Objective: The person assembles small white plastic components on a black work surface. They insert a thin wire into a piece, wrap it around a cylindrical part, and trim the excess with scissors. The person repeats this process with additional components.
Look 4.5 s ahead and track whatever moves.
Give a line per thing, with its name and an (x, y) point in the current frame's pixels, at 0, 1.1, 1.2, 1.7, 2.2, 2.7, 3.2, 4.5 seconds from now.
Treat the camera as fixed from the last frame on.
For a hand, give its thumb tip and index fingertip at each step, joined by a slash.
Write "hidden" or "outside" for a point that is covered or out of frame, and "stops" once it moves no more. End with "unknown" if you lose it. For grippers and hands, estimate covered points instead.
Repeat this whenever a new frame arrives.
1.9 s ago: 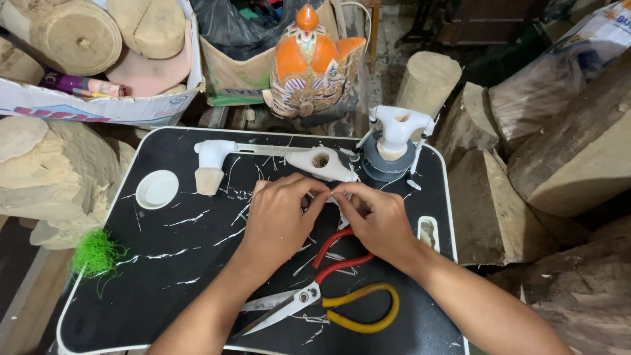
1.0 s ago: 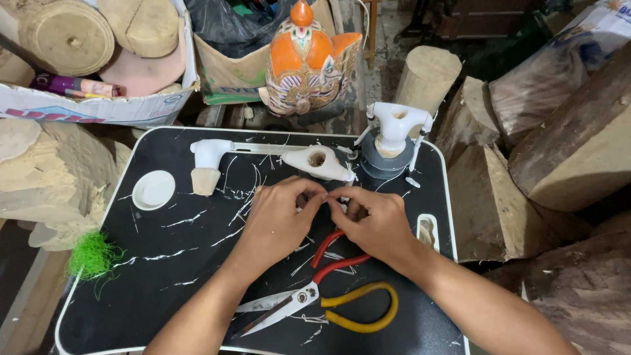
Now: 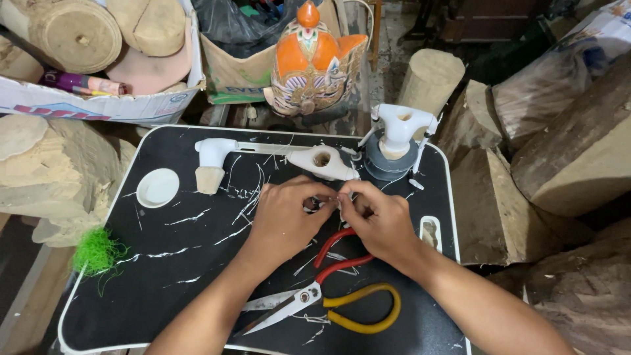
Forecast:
small white jointed puppet arm: (335, 202) (337, 209) (337, 209) (340, 205) (342, 208) (345, 213) stops
thin white string: hidden hidden hidden (336, 198) (331, 204) stops
left hand: (334, 204)/(335, 199) (331, 209)/(332, 206) (330, 209)/(331, 205) (329, 202)/(332, 198) (324, 204)/(336, 201) (326, 207)/(331, 206) (319, 207)/(320, 205) (320, 209)/(321, 205)
right hand: (342, 199)/(341, 194) (332, 216)/(337, 195) (332, 217)/(335, 193) (335, 212)/(335, 202) (333, 212)/(336, 203) (332, 212)/(335, 205) (329, 213)/(331, 205) (345, 199)/(342, 205)

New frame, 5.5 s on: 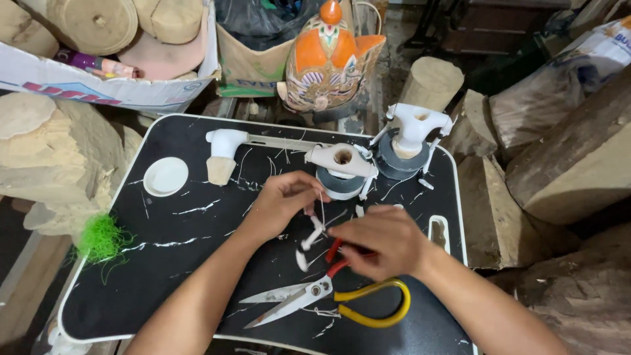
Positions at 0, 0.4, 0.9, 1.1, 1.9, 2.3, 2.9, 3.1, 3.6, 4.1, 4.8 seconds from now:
scissors with red and yellow handles: (329, 288) (329, 288) (329, 288) (329, 288) (329, 288) (329, 288) (334, 285) (333, 286) (350, 268) (386, 227) (391, 229)
small white jointed puppet arm: (312, 237) (323, 237) (309, 234) (310, 232) (293, 230) (284, 231) (271, 211) (267, 207) (264, 198) stops
thin white string: (322, 211) (339, 210) (341, 214) (339, 223) (326, 220) (318, 204) (295, 201) (292, 200) (292, 194) stops
left hand: (321, 193)/(327, 190) (329, 209)/(325, 194) (323, 234)/(321, 229) (323, 239)/(319, 227) (307, 215)/(305, 218) (298, 205)/(301, 206) (283, 199)/(284, 200) (279, 197)/(279, 199) (278, 190)/(279, 192) (280, 190)/(279, 187) (284, 190)/(282, 189)
right hand: (340, 247)/(331, 234) (357, 221)/(355, 220) (360, 208)/(360, 213) (360, 207)/(360, 213) (351, 321)/(339, 258) (366, 332)/(338, 258) (377, 285)/(351, 261) (369, 298)/(350, 261) (393, 285)/(374, 257) (423, 246)/(388, 251) (412, 221)/(418, 262)

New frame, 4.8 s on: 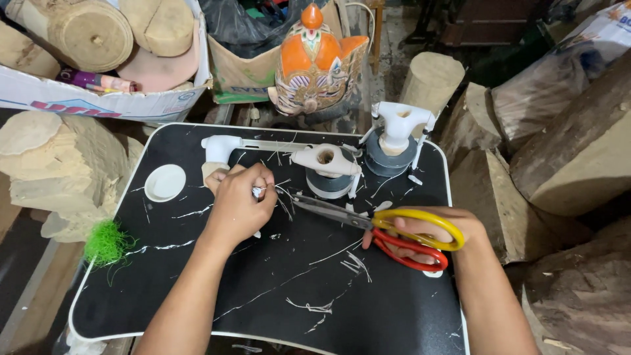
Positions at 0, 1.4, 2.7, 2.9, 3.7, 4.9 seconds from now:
scissors with red and yellow handles: (369, 223) (339, 256) stops
small white jointed puppet arm: (257, 199) (295, 222) (331, 223) (326, 223) (320, 225) (329, 221)
thin white string: (282, 193) (311, 190) (338, 191) (342, 191) (339, 195) (334, 203)
left hand: (273, 191)/(271, 190) (304, 200)/(310, 197) (330, 209)/(330, 202) (328, 209)/(327, 201) (323, 208)/(324, 201) (327, 206)/(326, 194)
right hand: (387, 214)/(398, 255) (345, 220)/(341, 211) (332, 204)/(330, 198) (334, 200)/(332, 195) (335, 201)/(331, 195) (348, 197)/(347, 192)

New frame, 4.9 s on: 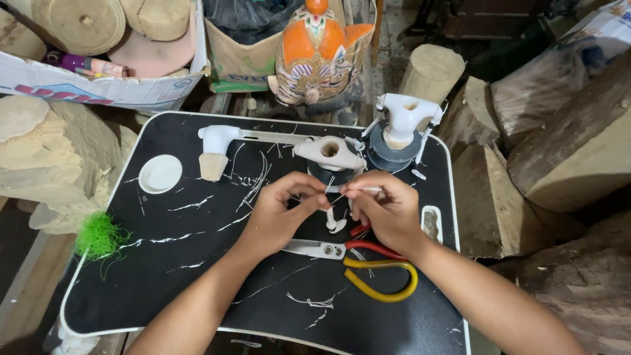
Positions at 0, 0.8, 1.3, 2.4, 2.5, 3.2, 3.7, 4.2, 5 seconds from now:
small white jointed puppet arm: (331, 217) (341, 221) (308, 205) (331, 222) (332, 220) (328, 226) (330, 220) (329, 223) (323, 214)
thin white string: (337, 198) (350, 209) (324, 193) (319, 222) (319, 222) (318, 222) (318, 221) (309, 213) (309, 192)
left hand: (329, 201)/(329, 189) (342, 218)/(340, 210) (328, 209)/(328, 200) (324, 206)/(319, 211) (325, 204)/(320, 210) (324, 204)/(324, 209) (327, 203)/(322, 207) (323, 204)/(312, 195) (304, 186)/(274, 181)
right hand: (351, 192)/(351, 187) (340, 204)/(339, 203) (330, 214)/(337, 196) (333, 205)/(326, 196) (332, 207)/(324, 199) (337, 208)/(324, 203) (341, 206)/(332, 204) (340, 204)/(334, 199) (344, 195)/(340, 197)

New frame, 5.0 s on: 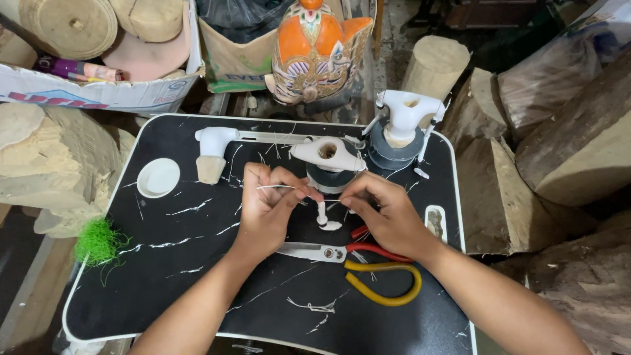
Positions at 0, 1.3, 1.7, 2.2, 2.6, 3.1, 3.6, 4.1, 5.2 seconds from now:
small white jointed puppet arm: (322, 216) (344, 226) (338, 221) (340, 225) (340, 225) (330, 216) (338, 220) (338, 219) (329, 238)
thin white string: (308, 194) (339, 203) (339, 197) (336, 211) (336, 201) (332, 207) (331, 221) (332, 215) (328, 208)
left hand: (302, 187)/(271, 183) (327, 217)/(307, 166) (325, 212)/(307, 171) (337, 226)/(325, 191) (335, 219)/(334, 206) (329, 214)/(327, 204) (332, 226)/(328, 215) (333, 216)/(325, 221) (327, 230)/(325, 235)
right hand: (344, 196)/(340, 198) (350, 195)/(344, 193) (346, 200)/(340, 202) (342, 208)/(338, 206) (340, 212)/(336, 202) (333, 220)/(335, 200) (329, 232)/(332, 195) (332, 225)/(334, 200) (333, 218)/(325, 213)

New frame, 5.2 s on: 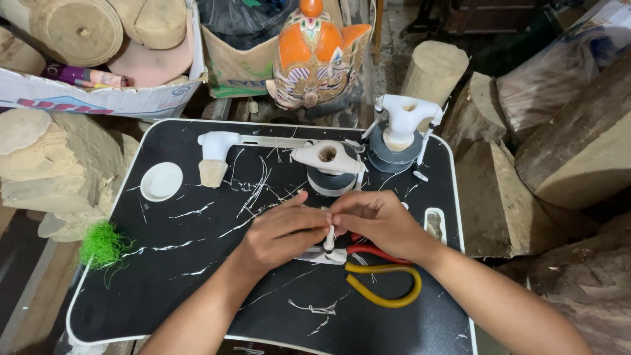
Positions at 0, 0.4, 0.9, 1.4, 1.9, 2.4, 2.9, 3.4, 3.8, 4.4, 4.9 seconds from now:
small white jointed puppet arm: (329, 241) (335, 242) (334, 240) (331, 237) (320, 225) (320, 223) (315, 219) (313, 225) (314, 220) (317, 215) (307, 224)
thin white string: (328, 211) (330, 214) (335, 216) (335, 211) (330, 208) (329, 210) (325, 205) (326, 207) (326, 204) (328, 197) (322, 205)
left hand: (327, 232)/(325, 238) (326, 234)/(326, 240) (332, 232)/(328, 238) (331, 222)/(325, 229) (318, 201)/(315, 207) (310, 196)/(307, 202) (304, 191)/(300, 194) (303, 191)/(301, 195) (303, 190)/(301, 192) stops
right hand: (333, 221)/(325, 217) (335, 223)/(327, 219) (343, 219)/(338, 212) (348, 207)/(338, 204) (346, 208)/(340, 209) (343, 208)/(338, 213) (343, 203)/(338, 203) (346, 202)/(343, 207) (345, 199)/(344, 203) (348, 197)/(346, 199) (344, 200)/(341, 201)

